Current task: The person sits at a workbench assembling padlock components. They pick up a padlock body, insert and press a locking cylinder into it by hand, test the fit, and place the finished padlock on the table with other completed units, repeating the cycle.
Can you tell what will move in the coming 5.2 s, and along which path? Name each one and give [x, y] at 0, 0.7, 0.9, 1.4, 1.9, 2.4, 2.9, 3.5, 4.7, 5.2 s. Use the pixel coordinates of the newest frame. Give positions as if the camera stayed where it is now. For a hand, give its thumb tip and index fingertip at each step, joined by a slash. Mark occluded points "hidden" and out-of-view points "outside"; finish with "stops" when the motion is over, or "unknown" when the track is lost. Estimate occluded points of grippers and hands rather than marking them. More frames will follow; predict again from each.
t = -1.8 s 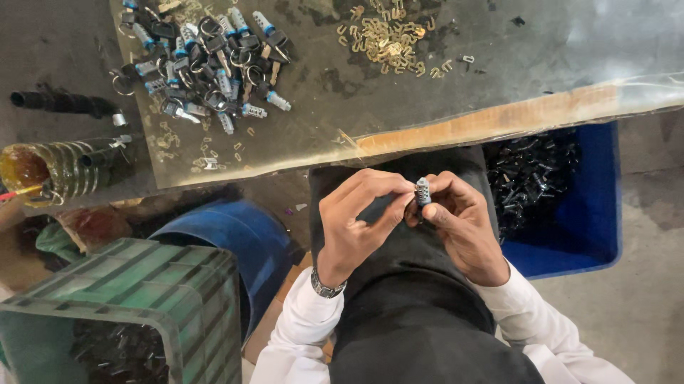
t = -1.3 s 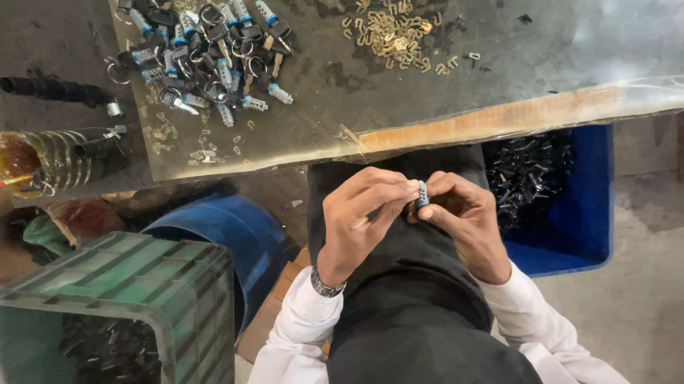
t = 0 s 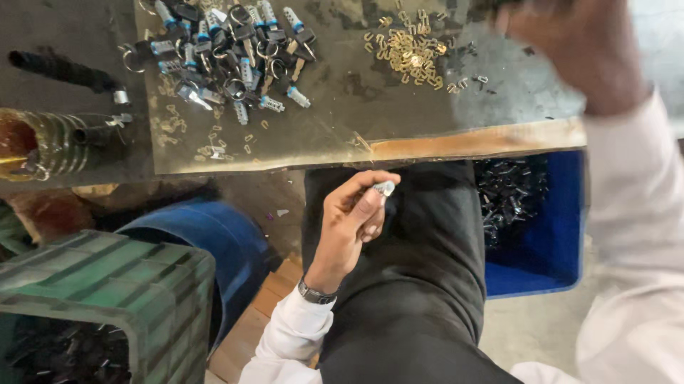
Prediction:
silver lock cylinder with key: [383, 190] [412, 209] [416, 216] hidden hidden hidden hidden hidden hidden hidden
black tubular lock housing: [496, 9] [461, 210] [444, 216] [446, 215] hidden hidden hidden hidden hidden hidden
silver lock cylinder with key: [297, 96] [297, 96] [297, 96] [297, 96] [357, 148] [411, 194] [441, 198] [426, 195] [422, 196] [429, 205]
left hand: [377, 194]/[394, 179] [406, 220]/[414, 219] [411, 222]/[412, 218] [423, 232]/[435, 212] [299, 119]/[320, 90] [410, 188]/[411, 145] [398, 129]/[364, 74] [360, 168]/[352, 158] [412, 197]/[410, 188] [418, 207]/[426, 187]
right hand: [509, 21]/[511, 10] [487, 190]/[476, 193] [466, 192]/[459, 198] [454, 188]/[459, 203] [548, 201]/[556, 192] [397, 199]/[391, 192] [439, 206]/[418, 210] [430, 198]/[407, 193] [427, 208]/[413, 198] [431, 215]/[420, 211]

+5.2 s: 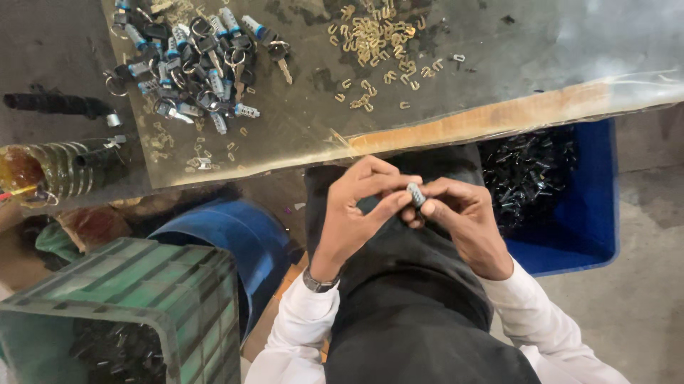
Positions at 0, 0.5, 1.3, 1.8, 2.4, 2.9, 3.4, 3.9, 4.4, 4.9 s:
silver lock cylinder with key: [416, 195] [427, 196] [364, 146] [345, 137] [443, 190] [425, 206] [403, 201] [385, 202] [374, 199] [382, 196]
left hand: [405, 198]/[411, 177] [415, 208]/[412, 186] [348, 175]/[352, 153] [340, 158]/[330, 155] [403, 191]/[398, 174] [309, 155]/[311, 142] [128, 183]/[115, 162] [150, 165]/[127, 150] [125, 144]/[120, 128] [133, 149]/[122, 127]
right hand: [423, 204]/[412, 201] [440, 195]/[426, 192] [404, 184]/[379, 150] [416, 170]/[365, 144] [428, 199]/[429, 185] [416, 217]/[418, 204] [400, 215]/[396, 199] [384, 217]/[380, 203] [371, 215]/[368, 201] [380, 211]/[378, 199]

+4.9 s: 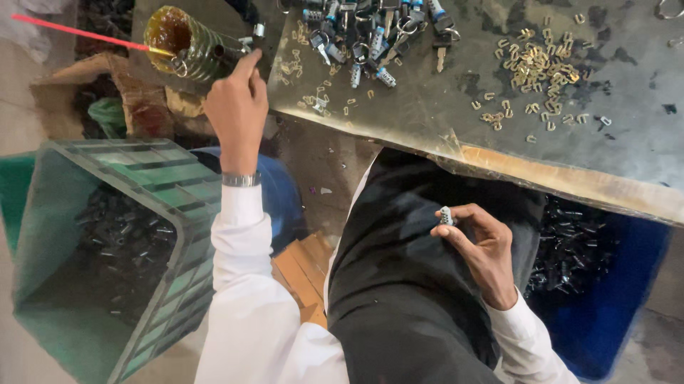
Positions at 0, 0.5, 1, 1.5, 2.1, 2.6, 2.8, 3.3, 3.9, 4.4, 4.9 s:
silver lock cylinder with key: [446, 217] [442, 213] [436, 213] [437, 212] [442, 211] [440, 210] [436, 211] [436, 210] [437, 210] [442, 207] [470, 220]
left hand: [256, 69]/[258, 46] [250, 95]/[250, 71] [246, 101]/[233, 70] [239, 102]/[232, 93] [255, 116]/[254, 86] [259, 117]/[245, 80] [264, 115]/[245, 84] [265, 118]/[249, 77] [248, 118]/[243, 111] [310, 153]/[309, 147] [463, 212]/[466, 204]
right hand: [440, 229]/[442, 216] [437, 225]/[437, 212] [431, 225]/[432, 213] [432, 223]/[432, 212] [436, 222]/[437, 211] [433, 222]/[434, 211] [431, 224]/[430, 212] [433, 222]/[432, 211] [432, 222]/[433, 211] [435, 216]/[437, 208] [464, 233]/[466, 229]

